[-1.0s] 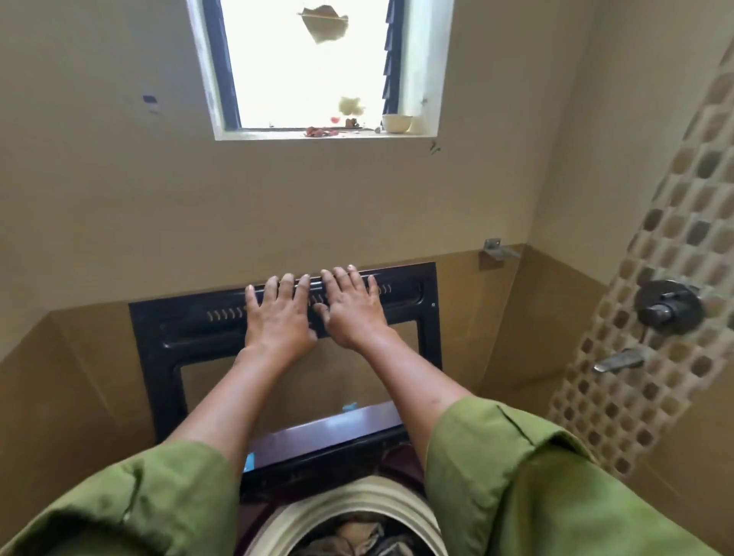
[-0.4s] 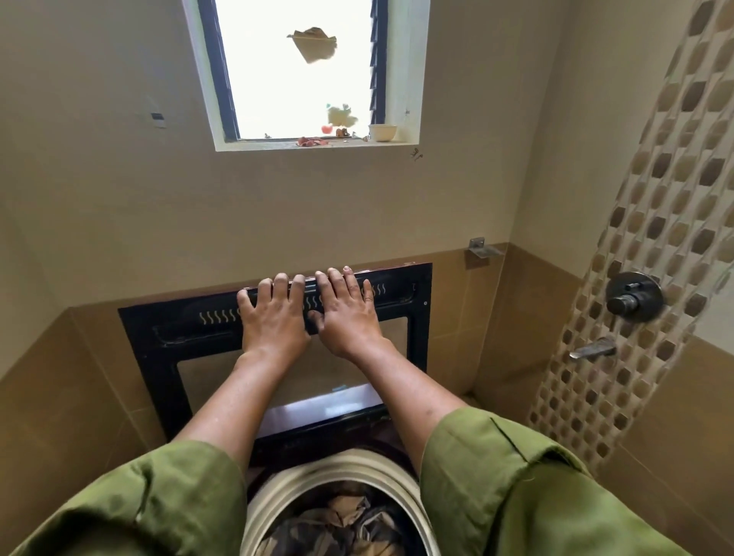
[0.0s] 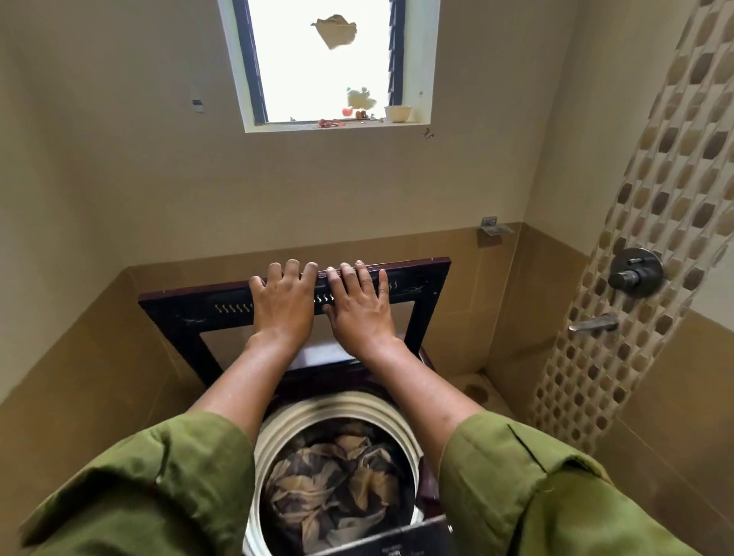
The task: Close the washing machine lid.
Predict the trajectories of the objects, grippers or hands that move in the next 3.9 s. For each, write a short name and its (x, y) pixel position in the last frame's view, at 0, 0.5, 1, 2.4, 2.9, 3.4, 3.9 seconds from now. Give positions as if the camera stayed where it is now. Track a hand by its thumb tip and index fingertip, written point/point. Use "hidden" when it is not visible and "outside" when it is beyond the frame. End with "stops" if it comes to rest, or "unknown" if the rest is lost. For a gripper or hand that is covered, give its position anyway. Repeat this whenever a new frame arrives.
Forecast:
purple washing machine lid with glass panel: (304, 321) (312, 387) (328, 426) (329, 427) (329, 427) hidden hidden
translucent plastic bucket: hidden (532, 511) (532, 511) (532, 511) (532, 511) (512, 505) (516, 483)
left hand: (297, 296)/(310, 270) (314, 424)/(342, 393) (335, 523)/(338, 512) (561, 506)/(564, 511) (539, 489)/(524, 483) (495, 530)/(468, 531) (518, 519)/(483, 519)
right hand: (333, 305)/(332, 268) (372, 428)/(352, 399) (383, 527)/(369, 499) (608, 527)/(602, 506) (592, 507)/(580, 482) outside/(521, 535) (545, 551)/(527, 535)

